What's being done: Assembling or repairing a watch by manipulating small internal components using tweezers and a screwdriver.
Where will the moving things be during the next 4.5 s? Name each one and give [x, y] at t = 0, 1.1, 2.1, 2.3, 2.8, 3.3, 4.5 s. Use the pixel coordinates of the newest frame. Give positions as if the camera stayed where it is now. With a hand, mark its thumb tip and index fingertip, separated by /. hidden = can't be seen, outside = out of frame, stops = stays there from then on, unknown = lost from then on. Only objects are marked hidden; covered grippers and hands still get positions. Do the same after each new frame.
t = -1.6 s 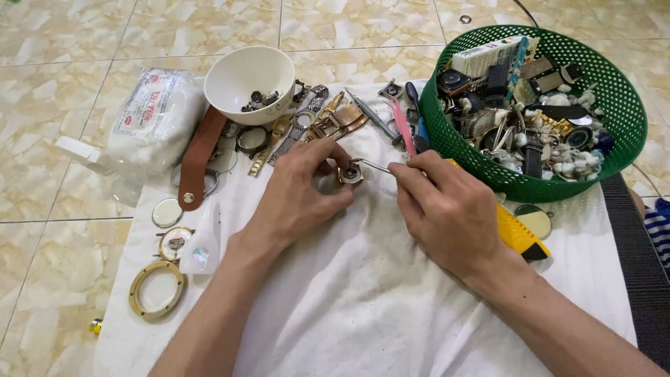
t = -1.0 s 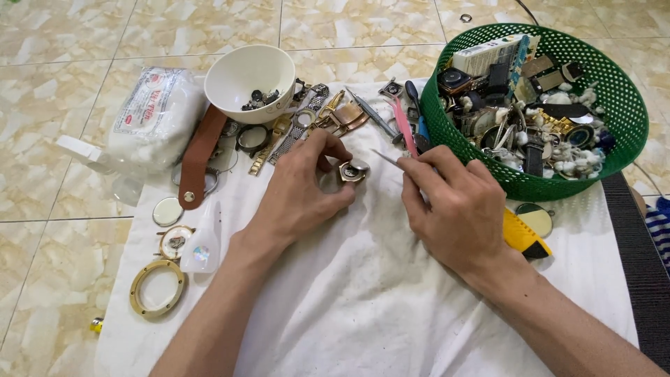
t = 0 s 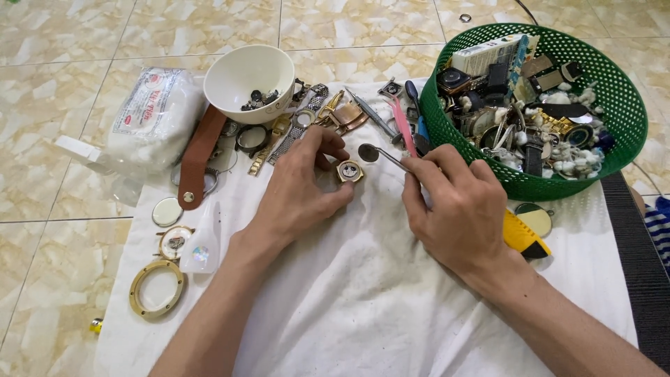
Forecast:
silver metal tweezers: [394, 160] [375, 175] [372, 173] [373, 173] [372, 173] [373, 173] [390, 162]
right hand: [412, 172]/[406, 156] [388, 184]/[385, 170] [389, 184]/[385, 171] [390, 183]/[385, 173] [391, 186]/[385, 173] [392, 183]/[387, 174] [411, 170]/[403, 163]

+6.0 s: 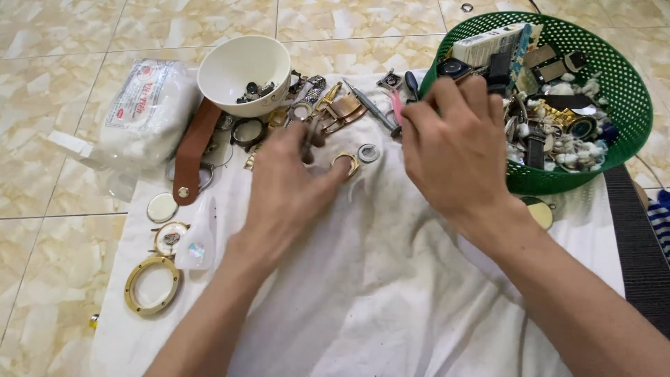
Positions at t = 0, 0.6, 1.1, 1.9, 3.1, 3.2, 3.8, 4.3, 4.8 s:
small gold watch case: [344, 164] [350, 183] stops
silver metal tweezers: [312, 132] [321, 142] [331, 115] [355, 113] [361, 131] [362, 131] [304, 175] [285, 196] [295, 143]
pink curved tweezers: [397, 107] [414, 59] [415, 86] [417, 125] [402, 143] [403, 144] [404, 150] [401, 153] [375, 140]
round steel watch case back: [367, 153] [367, 153] [367, 153] [367, 153] [367, 150] [367, 150] [314, 191] [297, 217] [299, 219]
slim gray screwdriver: [371, 107] [371, 107] [371, 107] [412, 98] stops
left hand: [344, 164]/[322, 151] [338, 145]/[330, 141] [344, 130]/[330, 102] [361, 120]/[381, 105] [365, 165]/[361, 131] [367, 167]/[362, 137] [322, 210]/[312, 182] [313, 239]/[292, 218] [308, 151]/[303, 148]
right hand: [403, 114]/[409, 113] [410, 78]/[414, 82] [387, 132]/[395, 134] [418, 138]/[425, 135] [411, 156]/[409, 148] [408, 156]/[405, 146] [404, 158]/[402, 150] [399, 161]/[399, 155] [389, 157]/[383, 150]

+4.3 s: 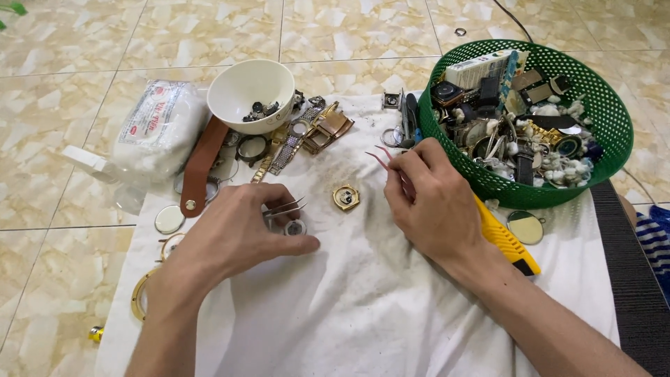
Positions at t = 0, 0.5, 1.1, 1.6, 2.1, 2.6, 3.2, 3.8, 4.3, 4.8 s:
silver metal tweezers: [284, 208] [294, 158] [331, 162] [327, 149] [311, 155] [325, 164] [330, 181] [319, 188] stops
pink curved tweezers: [394, 168] [369, 156] [381, 197] [382, 205] [378, 198] [380, 184] [373, 189] stops
left hand: [310, 250]/[290, 230] [306, 165]/[301, 163] [333, 173]/[338, 162] [324, 154]/[330, 162] [325, 160]/[328, 149] [324, 170]/[330, 163] [326, 186]/[330, 180] [327, 195]/[331, 185] stops
right hand: [393, 175]/[392, 169] [383, 172]/[376, 165] [395, 203]/[394, 201] [391, 211]/[389, 205] [393, 202]/[392, 198] [391, 190]/[393, 182] [376, 194]/[381, 186] [375, 195]/[382, 192] stops

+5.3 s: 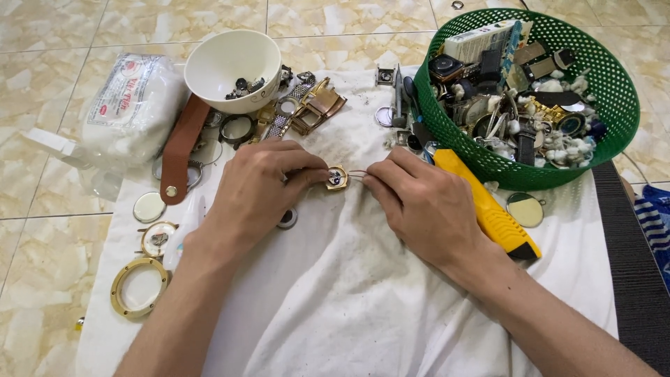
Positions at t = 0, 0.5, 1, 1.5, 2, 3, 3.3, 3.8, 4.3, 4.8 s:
left hand: [321, 176]/[324, 165] [323, 179]/[326, 168] [322, 182]/[328, 170] [321, 182]/[325, 170] [330, 176]/[327, 166] [340, 197]/[321, 175] stops
right hand: [368, 178]/[372, 174] [366, 178]/[370, 176] [363, 176]/[373, 177] [360, 165]/[371, 168] [360, 175]/[363, 167] [365, 174]/[366, 169] [365, 174]/[367, 173] [363, 177]/[366, 172] [376, 184]/[361, 170] [381, 181]/[363, 170]

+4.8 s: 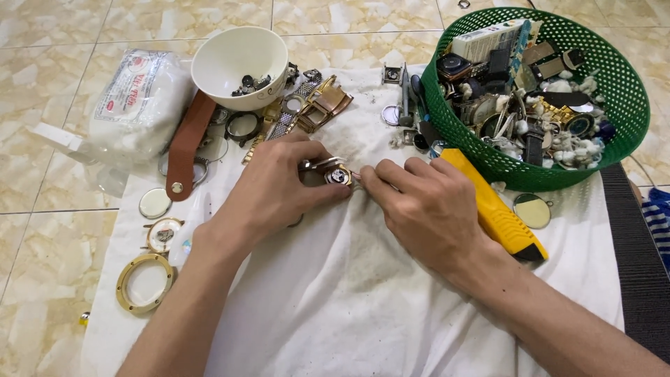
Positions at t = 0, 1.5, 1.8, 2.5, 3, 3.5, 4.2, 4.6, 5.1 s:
silver metal tweezers: [323, 163] [319, 151] [292, 159] [307, 170] [303, 167] [314, 165] [303, 172] stops
left hand: [344, 193]/[327, 167] [336, 175]/[325, 155] [319, 153]/[318, 150] [318, 179]/[325, 167] [321, 176]/[326, 163] [324, 174]/[333, 158] [319, 177]/[330, 166] [317, 179]/[331, 166] [315, 182]/[330, 165]

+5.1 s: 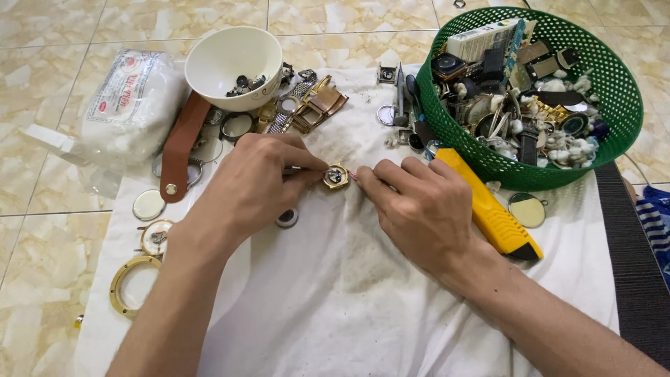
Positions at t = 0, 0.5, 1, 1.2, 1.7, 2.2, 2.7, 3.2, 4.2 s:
silver metal tweezers: [299, 169] hidden hidden hidden hidden hidden hidden [305, 170] [315, 172]
pink curved tweezers: [354, 176] [355, 177] [355, 177] [355, 176] [355, 176] [355, 177] [359, 173] [370, 170] [368, 161]
left hand: [311, 182]/[327, 165] [315, 182]/[325, 169] [310, 178]/[326, 168] [314, 182]/[324, 169] [318, 178]/[331, 168] [311, 177]/[329, 167] [313, 178]/[327, 169] [316, 178]/[327, 168] [322, 200]/[327, 171]
right hand: [375, 178]/[360, 168] [374, 178]/[361, 169] [372, 176]/[362, 170] [372, 177]/[362, 169] [366, 176]/[364, 171] [369, 177]/[365, 169] [377, 176]/[369, 169] [377, 165]/[380, 168] [375, 173]/[378, 156]

